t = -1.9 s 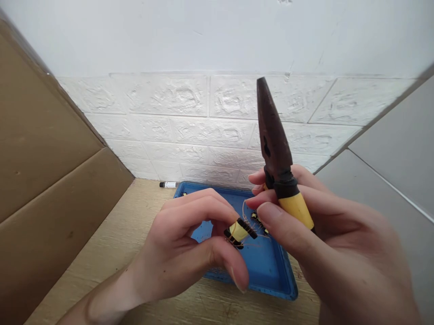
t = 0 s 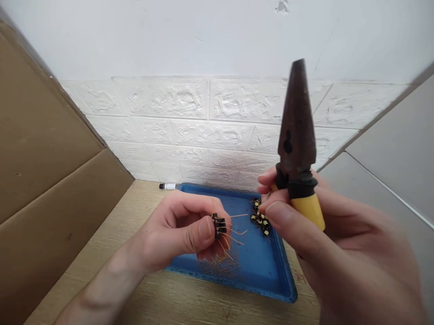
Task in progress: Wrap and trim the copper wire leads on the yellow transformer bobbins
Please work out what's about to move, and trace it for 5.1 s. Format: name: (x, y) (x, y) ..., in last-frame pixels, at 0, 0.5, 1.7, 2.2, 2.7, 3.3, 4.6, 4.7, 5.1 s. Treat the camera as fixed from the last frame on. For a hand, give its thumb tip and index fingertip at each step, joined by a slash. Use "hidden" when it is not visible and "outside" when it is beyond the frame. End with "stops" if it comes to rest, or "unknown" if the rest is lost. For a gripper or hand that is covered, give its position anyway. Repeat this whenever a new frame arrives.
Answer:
yellow-handled needle-nose pliers: (296, 170) (273, 179) (262, 194) (257, 193) (279, 180) (270, 179) (271, 178) (269, 178) (276, 172)
yellow transformer bobbin with copper leads: (218, 226) (217, 225) (219, 223) (221, 230) (214, 224) (221, 227) (220, 220) (220, 220) (226, 233)
left hand: (239, 219)/(217, 254) (235, 218)/(215, 246) (239, 217)/(219, 246) (241, 222)/(220, 249) (243, 220)/(212, 247) (239, 221)/(222, 245) (236, 208)/(218, 243) (238, 209)/(217, 243) (264, 227)/(221, 247)
right hand: (224, 208)/(232, 204) (239, 214)/(241, 230) (235, 212)/(238, 242) (235, 216)/(227, 228) (226, 211)/(231, 206) (237, 204)/(234, 212) (231, 204)/(233, 206) (225, 209)/(230, 199) (218, 209)/(227, 195)

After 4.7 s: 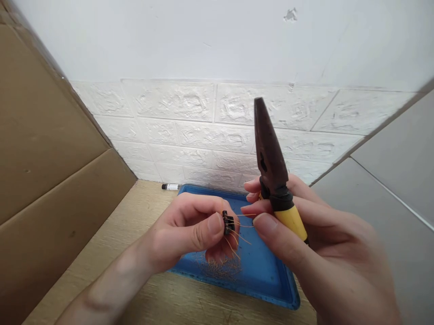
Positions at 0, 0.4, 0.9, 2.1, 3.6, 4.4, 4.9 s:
yellow-handled needle-nose pliers: (277, 183) (284, 177) (274, 185) (273, 189) (282, 192) (263, 202) (254, 217)
yellow transformer bobbin with copper leads: (227, 223) (234, 236) (237, 238) (237, 235) (241, 239) (174, 192) (166, 193)
left hand: (247, 213)/(224, 247) (275, 233)/(227, 250) (288, 240)/(230, 253) (239, 231)/(250, 246) (250, 250)/(262, 247) (188, 179)/(157, 212) (188, 178)/(155, 209)
right hand: (232, 212)/(236, 203) (225, 213)/(233, 198) (222, 211)/(233, 200) (239, 215)/(235, 230) (244, 215)/(255, 241) (251, 210)/(257, 233) (229, 223)/(239, 226)

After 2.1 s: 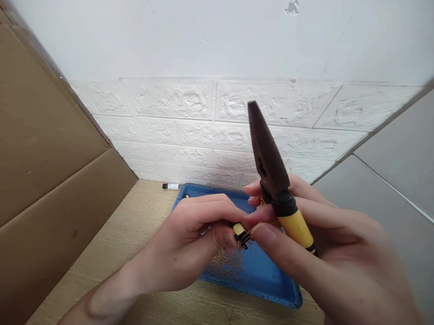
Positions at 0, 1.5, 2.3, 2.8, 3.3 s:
yellow-handled needle-nose pliers: (277, 188) (286, 191) (266, 200) (257, 216) (255, 213)
yellow transformer bobbin with copper leads: (240, 235) (244, 239) (175, 192) (166, 193) (167, 198)
left hand: (241, 230)/(253, 246) (253, 249)/(266, 246) (189, 178)/(158, 212) (189, 177)/(156, 209) (197, 190)/(164, 208)
right hand: (241, 215)/(238, 230) (247, 214)/(258, 241) (254, 209)/(260, 232) (232, 222)/(241, 225) (241, 224)/(244, 233)

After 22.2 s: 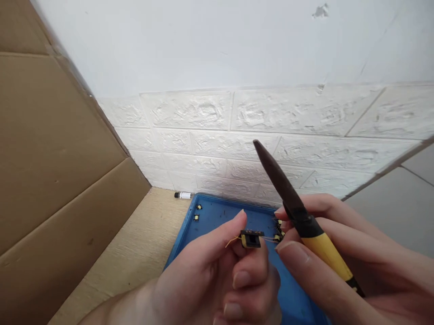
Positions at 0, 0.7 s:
yellow-handled needle-nose pliers: (300, 217) (290, 210)
yellow transformer bobbin with copper leads: (251, 239) (263, 255)
left hand: (259, 214)/(214, 282) (263, 221)/outside
right hand: (269, 225)/(255, 250) (264, 233)/(246, 256)

